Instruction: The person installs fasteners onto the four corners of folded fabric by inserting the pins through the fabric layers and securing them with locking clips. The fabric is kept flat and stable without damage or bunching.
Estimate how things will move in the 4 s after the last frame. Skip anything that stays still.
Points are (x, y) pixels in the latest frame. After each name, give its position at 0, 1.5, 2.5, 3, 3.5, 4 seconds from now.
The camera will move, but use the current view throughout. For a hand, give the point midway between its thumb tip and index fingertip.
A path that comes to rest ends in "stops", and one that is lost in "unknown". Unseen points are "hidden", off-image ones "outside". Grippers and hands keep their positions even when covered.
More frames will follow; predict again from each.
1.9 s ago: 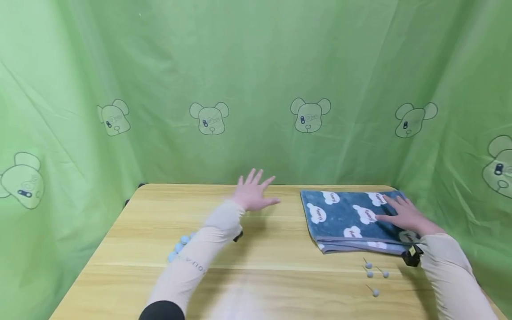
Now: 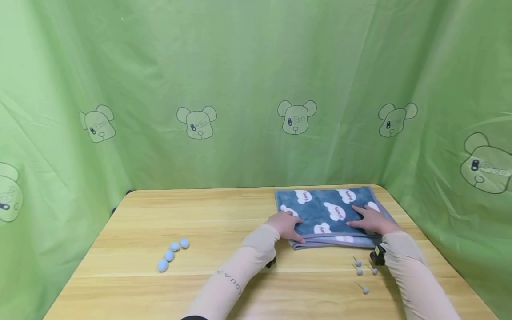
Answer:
folded blue bear-print fabric: (331, 216) (264, 225) stops
small blue-headed pin: (358, 263) (358, 263) (358, 263) (358, 263) (360, 262) (330, 231)
left hand: (316, 230) (243, 239) (290, 222) (307, 243) (308, 241) (305, 223)
right hand: (361, 214) (299, 228) (361, 233) (370, 264) (368, 262) (339, 230)

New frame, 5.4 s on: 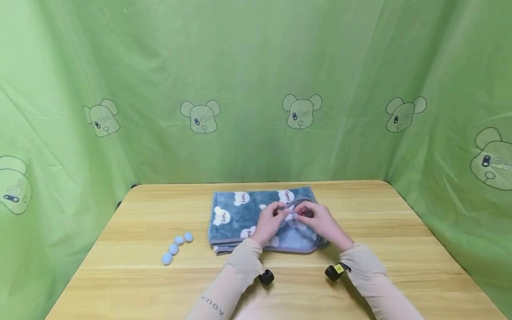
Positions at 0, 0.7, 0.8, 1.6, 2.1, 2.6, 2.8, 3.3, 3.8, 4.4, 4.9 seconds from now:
round light-blue locking clip: (189, 236) (189, 236) (189, 236) (189, 236) (189, 236) (190, 236) (190, 236) (191, 235) (219, 205) (265, 196) (281, 199)
left hand: (301, 208) (302, 209) (302, 208) (295, 211) (247, 215) (211, 233) (207, 237) (207, 236) (238, 206) (281, 194) (294, 197)
right hand: (306, 214) (306, 200) (305, 201) (308, 205) (308, 208) (310, 211) (310, 212) (310, 213) (307, 210) stops

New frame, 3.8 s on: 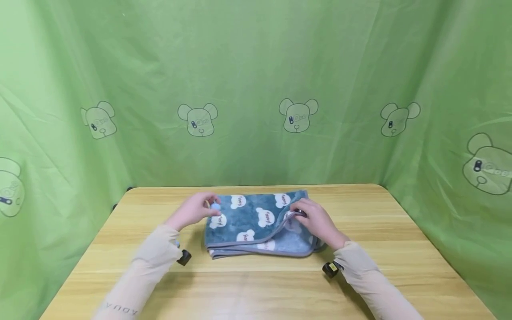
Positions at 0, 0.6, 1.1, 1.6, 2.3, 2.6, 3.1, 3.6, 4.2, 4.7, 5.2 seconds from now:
round light-blue locking clip: (215, 207) (261, 199) (277, 202) (280, 203) (281, 206) (281, 207) (282, 208) (285, 209) hidden hidden hidden
left hand: (234, 209) (278, 197) (290, 200) (293, 202) (294, 204) (294, 205) (296, 207) (291, 204) (300, 218) (301, 207) (267, 190)
right hand: (303, 213) (302, 213) (300, 215) (299, 215) (299, 216) (299, 216) (299, 215) (302, 214) (304, 216) (308, 210) (351, 199)

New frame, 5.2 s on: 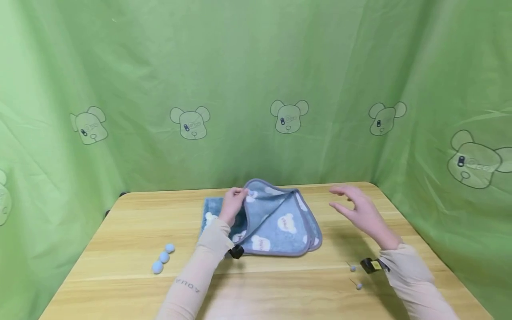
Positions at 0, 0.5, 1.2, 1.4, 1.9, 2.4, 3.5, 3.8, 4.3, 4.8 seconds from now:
small blue-headed pin: hidden (367, 267) (367, 267) (367, 267) (366, 267) (362, 261) (291, 221) (285, 220) (283, 218) (282, 213)
left hand: (261, 191) (248, 202) (272, 204) (293, 226) (299, 253) (299, 243) (288, 206) stops
right hand: (343, 197) (370, 229) (376, 258) (374, 264) (374, 267) (370, 260) (303, 220) (296, 218) (294, 216) (297, 210)

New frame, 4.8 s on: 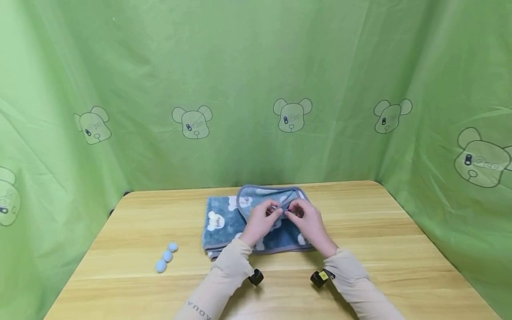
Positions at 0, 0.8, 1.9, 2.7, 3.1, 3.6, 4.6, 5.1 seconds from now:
round light-blue locking clip: (173, 247) (173, 247) hidden (175, 246) (177, 244) (211, 218) (269, 198) (275, 204)
left hand: (294, 207) (296, 210) (219, 214) (193, 246) (195, 244) (229, 219) (284, 197) (290, 201)

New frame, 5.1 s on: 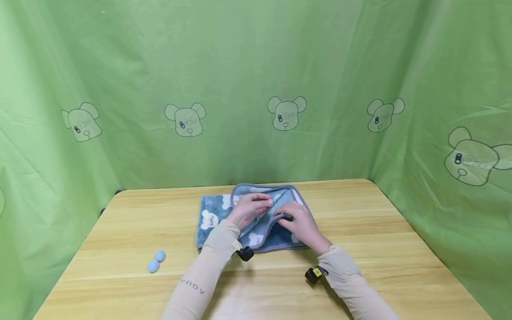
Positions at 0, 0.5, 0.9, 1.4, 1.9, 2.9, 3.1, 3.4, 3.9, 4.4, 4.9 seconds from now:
small blue-headed pin: hidden hidden hidden hidden hidden hidden hidden (266, 200) (240, 198) stops
left hand: (284, 199) (286, 201) (286, 202) (288, 204) (283, 200) (288, 214) (286, 209) (274, 196) (247, 197) (251, 195) (295, 233)
right hand: (288, 215) (288, 215) (288, 214) (290, 214) (291, 212) (290, 212) (291, 208) (312, 194) (357, 219) (363, 242) (358, 264)

